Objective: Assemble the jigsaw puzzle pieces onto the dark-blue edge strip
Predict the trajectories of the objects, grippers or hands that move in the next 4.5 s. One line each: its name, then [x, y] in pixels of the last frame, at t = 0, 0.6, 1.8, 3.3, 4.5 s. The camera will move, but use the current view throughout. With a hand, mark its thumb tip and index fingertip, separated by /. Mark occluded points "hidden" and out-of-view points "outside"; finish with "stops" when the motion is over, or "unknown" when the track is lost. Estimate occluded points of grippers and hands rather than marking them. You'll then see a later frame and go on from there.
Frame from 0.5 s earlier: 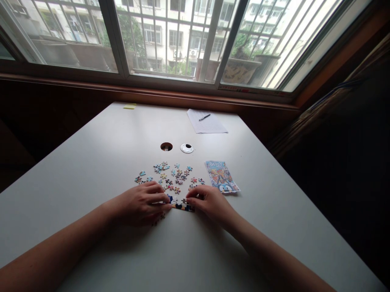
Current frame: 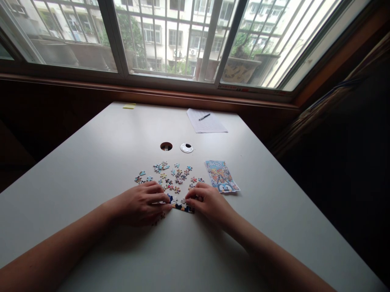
left hand: [162, 212]/[175, 210] [162, 214]/[176, 211] [162, 213]/[176, 210] [148, 176]/[158, 173] [146, 172]/[156, 169]
right hand: [188, 201]/[186, 201] [189, 202]/[187, 202] [192, 195]/[188, 197] [202, 191]/[206, 201] [191, 202]/[183, 201]

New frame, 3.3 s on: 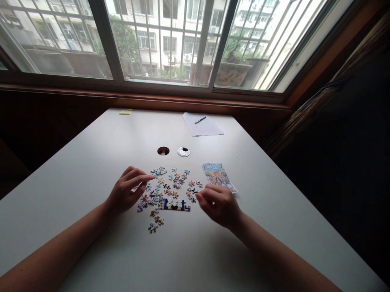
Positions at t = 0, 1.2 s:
right hand: [200, 195]/[204, 205] [189, 207]/[181, 206]

